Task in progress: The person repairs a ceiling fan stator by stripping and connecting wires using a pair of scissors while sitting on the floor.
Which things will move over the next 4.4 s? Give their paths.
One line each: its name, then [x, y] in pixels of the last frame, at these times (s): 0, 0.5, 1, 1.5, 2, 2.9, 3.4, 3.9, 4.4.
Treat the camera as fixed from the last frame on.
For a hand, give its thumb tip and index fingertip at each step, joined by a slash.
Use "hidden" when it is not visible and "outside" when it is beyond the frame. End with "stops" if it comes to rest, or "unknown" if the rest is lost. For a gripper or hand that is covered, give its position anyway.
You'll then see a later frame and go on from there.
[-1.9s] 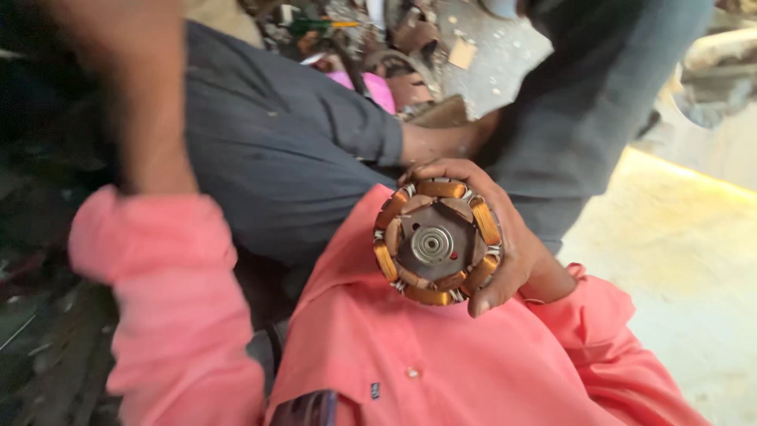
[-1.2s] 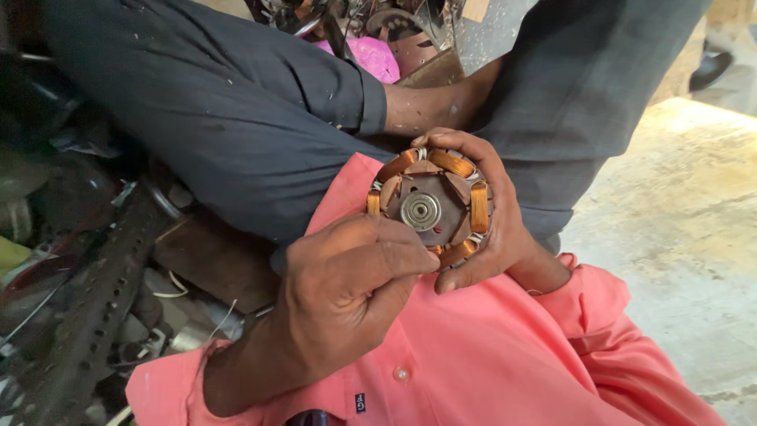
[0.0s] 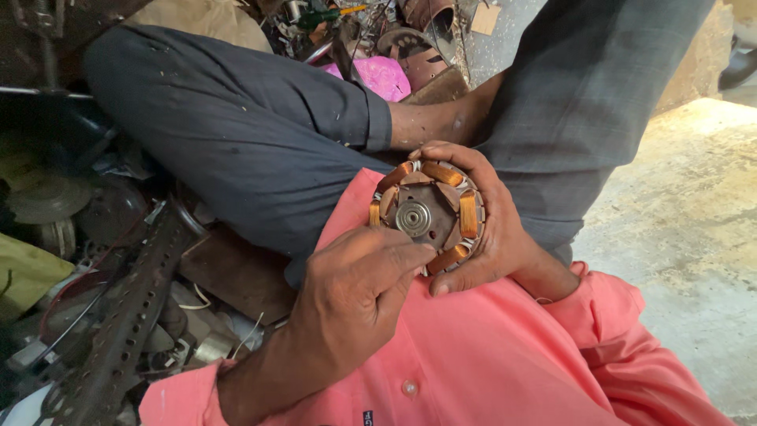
round fan stator with copper coils: [427, 218] [424, 224] [425, 222] [422, 222] [425, 219] [448, 235] [460, 273] [463, 273] [469, 273]
small yellowish insulation strip: hidden hidden hidden hidden hidden hidden [475, 284] [488, 253] [507, 250]
left hand: [414, 267]/[422, 252] [415, 267]/[428, 253] [410, 273]/[429, 254] [414, 267]/[425, 256] [415, 262]/[425, 250] [335, 251]/[340, 238] [441, 316]/[469, 290] [464, 290]/[490, 257] [483, 282]/[506, 249]
right hand: [439, 294]/[433, 151] [435, 296]/[426, 157] [434, 294]/[425, 157] [436, 292]/[423, 158] [438, 288]/[426, 154] [521, 289]/[408, 172] [500, 199]/[371, 263] [496, 201]/[378, 265] [501, 212]/[382, 265]

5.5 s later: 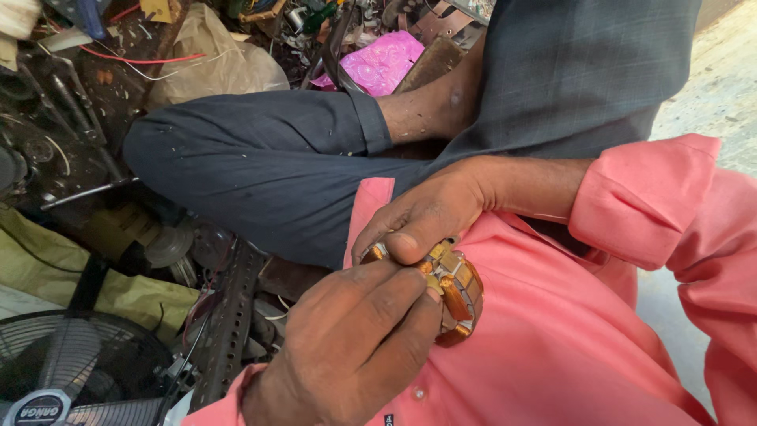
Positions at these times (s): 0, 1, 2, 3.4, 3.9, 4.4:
round fan stator with copper coils: [431, 289] [434, 286] [439, 283] [425, 289] [401, 292] [462, 119]
left hand: [426, 325]/[428, 292] [422, 337]/[443, 295] [435, 340]/[452, 306] [415, 307]/[409, 293] [318, 313]/[297, 294] [177, 187]/[173, 174]
right hand: [408, 246]/[376, 290] [409, 246]/[377, 288] [416, 253]/[378, 291] [396, 230]/[363, 280] [408, 238]/[351, 272] [626, 70]/[422, 47]

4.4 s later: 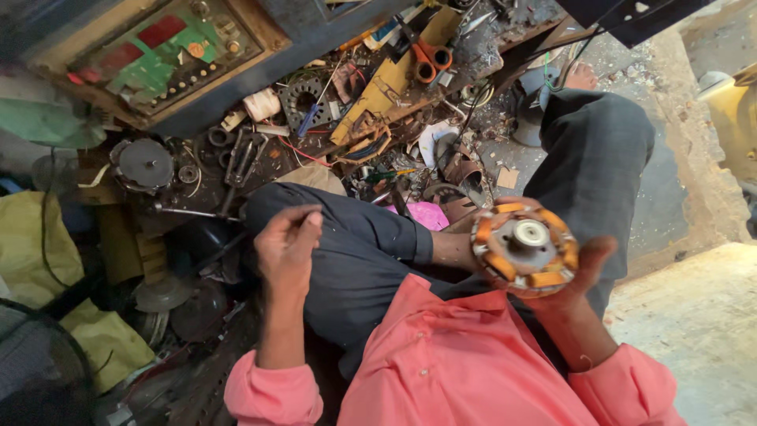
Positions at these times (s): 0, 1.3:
round fan stator with copper coils: [524, 247] [346, 318]
left hand: [317, 219]/[316, 211] [330, 130]/[325, 131]
right hand: [622, 247]/[507, 205] [355, 369]/[321, 306]

